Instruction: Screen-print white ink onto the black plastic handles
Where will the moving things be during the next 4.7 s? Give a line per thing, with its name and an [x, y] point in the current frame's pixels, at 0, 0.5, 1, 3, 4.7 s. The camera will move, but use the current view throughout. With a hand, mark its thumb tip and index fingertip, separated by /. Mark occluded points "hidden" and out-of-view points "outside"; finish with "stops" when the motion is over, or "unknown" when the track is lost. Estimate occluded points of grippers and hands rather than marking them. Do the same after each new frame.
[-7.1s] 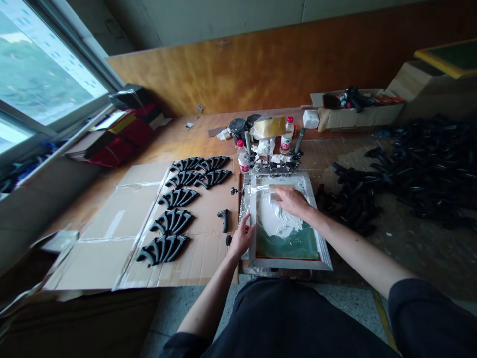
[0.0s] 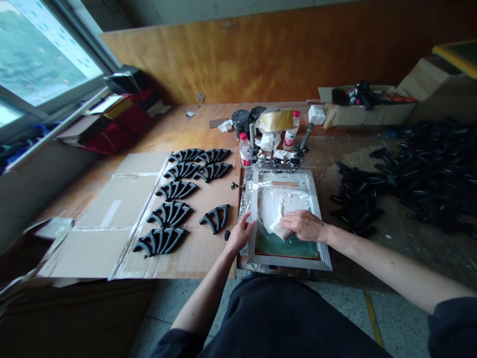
yellow-edged screen printing frame: [286, 217] [287, 218] [319, 160] [303, 169] [303, 169]
small ink squeegee: [282, 230] [277, 201] hidden hidden hidden
black plastic handle: hidden hidden [280, 217] hidden [258, 238]
white tissue: hidden hidden hidden [324, 173] [313, 191]
left hand: [253, 222]/[250, 214] [254, 220]/[249, 210] [237, 163]/[253, 166] [265, 226]/[261, 226] [261, 247]/[255, 245]
right hand: [288, 226]/[285, 231] [276, 208]/[269, 197] [304, 194]/[307, 196] [329, 168]/[325, 169] [311, 193]/[308, 189]

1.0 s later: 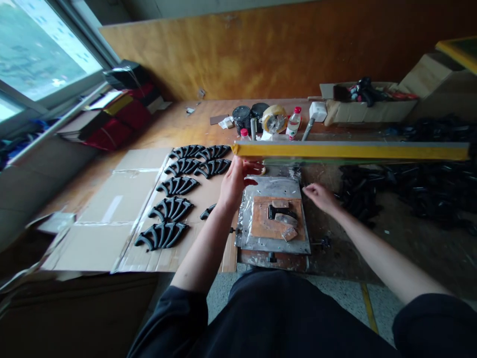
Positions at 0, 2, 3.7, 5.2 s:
yellow-edged screen printing frame: [320, 154] [305, 163] stops
black plastic handle: [280, 212] hidden [259, 233] [255, 235]
white tissue: hidden [325, 169] [313, 187] [284, 210]
left hand: [239, 156]/[255, 160] [266, 221]/[262, 221] [261, 241]/[256, 239] [259, 241]/[253, 240]
right hand: [305, 189]/[307, 192] [330, 164]/[326, 165] [311, 188]/[308, 184] [288, 208]/[281, 204]

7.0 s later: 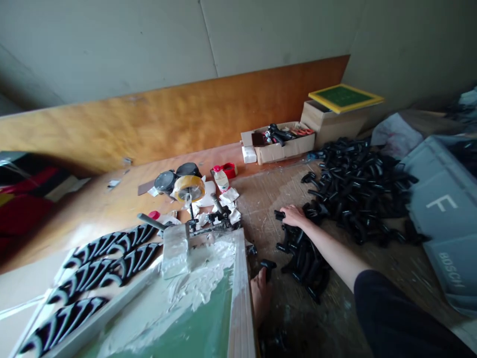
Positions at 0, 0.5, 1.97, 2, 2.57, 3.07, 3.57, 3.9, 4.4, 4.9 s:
yellow-edged screen printing frame: [179, 303] [179, 303] [211, 335] [213, 336] [230, 304] [232, 303] [218, 309] [237, 244] stops
small ink squeegee: hidden hidden hidden hidden [197, 324] outside hidden hidden hidden hidden
black plastic handle: [281, 215] [288, 229] hidden hidden hidden hidden hidden [213, 315] [185, 354] [186, 357]
left hand: [266, 285]/[266, 269] [252, 323]/[256, 304] outside outside outside/[175, 337] outside/[175, 337] outside outside/[140, 338] outside outside
right hand: [286, 221]/[281, 213] [285, 233]/[285, 227] unknown

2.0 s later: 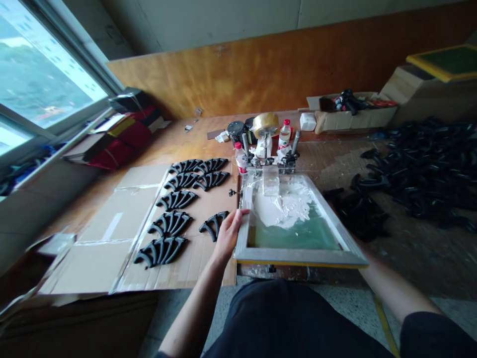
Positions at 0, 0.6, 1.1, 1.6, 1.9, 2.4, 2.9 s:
yellow-edged screen printing frame: [288, 217] [283, 220] [284, 220] [290, 207] [310, 172] stops
small ink squeegee: hidden [271, 213] [274, 230] hidden hidden hidden hidden
black plastic handle: hidden hidden hidden hidden [275, 218] [266, 222] [270, 221]
left hand: [241, 212]/[248, 211] [251, 228]/[248, 221] [251, 228]/[248, 221] [234, 199]/[245, 201] [248, 191]/[255, 194] [274, 231]/[272, 235] [276, 231]/[272, 237]

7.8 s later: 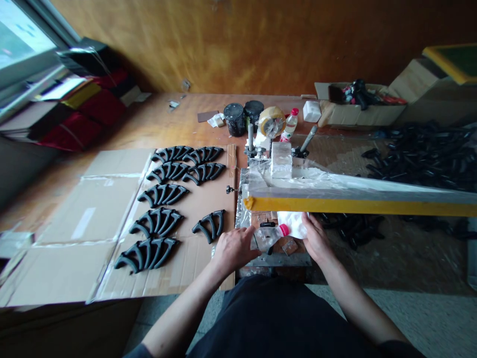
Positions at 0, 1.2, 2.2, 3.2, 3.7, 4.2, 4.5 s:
white tissue: [293, 224] hidden [261, 236] [274, 251] hidden hidden hidden
clear bottle with red cap: [265, 237] [240, 148] [239, 144] stops
left hand: [259, 253]/[253, 238] [244, 157]/[234, 149] [250, 256]/[252, 251] [251, 256]/[252, 249] [248, 255]/[251, 250] [271, 246]/[270, 245] [301, 233]/[300, 227]
right hand: [303, 214]/[297, 209] [314, 219]/[313, 214] [266, 245]/[252, 237] [281, 255]/[269, 250] unknown

